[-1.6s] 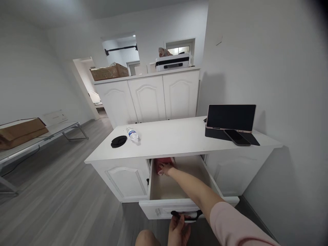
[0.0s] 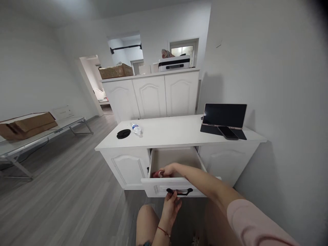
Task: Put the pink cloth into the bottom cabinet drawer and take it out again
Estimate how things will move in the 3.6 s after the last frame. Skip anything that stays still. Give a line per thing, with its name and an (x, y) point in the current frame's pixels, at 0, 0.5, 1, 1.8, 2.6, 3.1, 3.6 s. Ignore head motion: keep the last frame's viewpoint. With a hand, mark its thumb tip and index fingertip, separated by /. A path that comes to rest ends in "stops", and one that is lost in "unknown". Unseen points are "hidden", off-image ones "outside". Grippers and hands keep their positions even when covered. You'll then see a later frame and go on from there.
pink patterned cloth: (158, 174) (157, 182) (164, 181) (205, 182) (173, 188) (155, 192) (172, 183)
white drawer with black handle: (178, 187) (182, 187) (181, 187) (179, 187) (179, 186) (179, 186) (190, 184)
right hand: (166, 180)/(159, 178) (161, 181)/(155, 179) (161, 191)/(157, 189) (205, 191)/(197, 188) unknown

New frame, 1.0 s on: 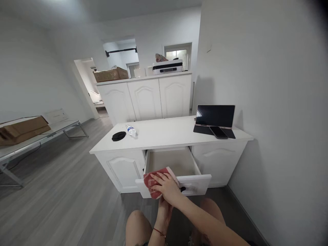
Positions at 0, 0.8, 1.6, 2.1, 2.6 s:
pink patterned cloth: (158, 181) (197, 180) (167, 188) (150, 192) (165, 183)
white drawer with black handle: (175, 186) (173, 186) (173, 185) (173, 185) (183, 183)
right hand: (155, 190)/(151, 189) (197, 189)/(189, 187) unknown

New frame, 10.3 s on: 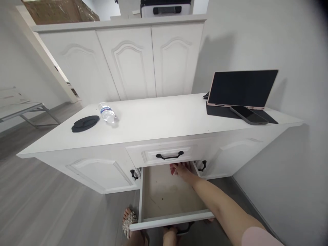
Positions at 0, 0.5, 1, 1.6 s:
pink patterned cloth: hidden (177, 189) (169, 193) (155, 199)
white drawer with black handle: hidden (176, 222) (175, 213) hidden

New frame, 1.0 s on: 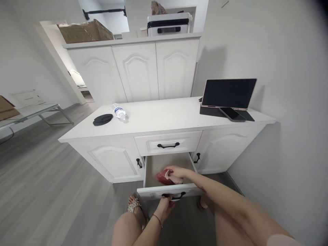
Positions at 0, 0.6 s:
pink patterned cloth: (168, 178) (157, 180)

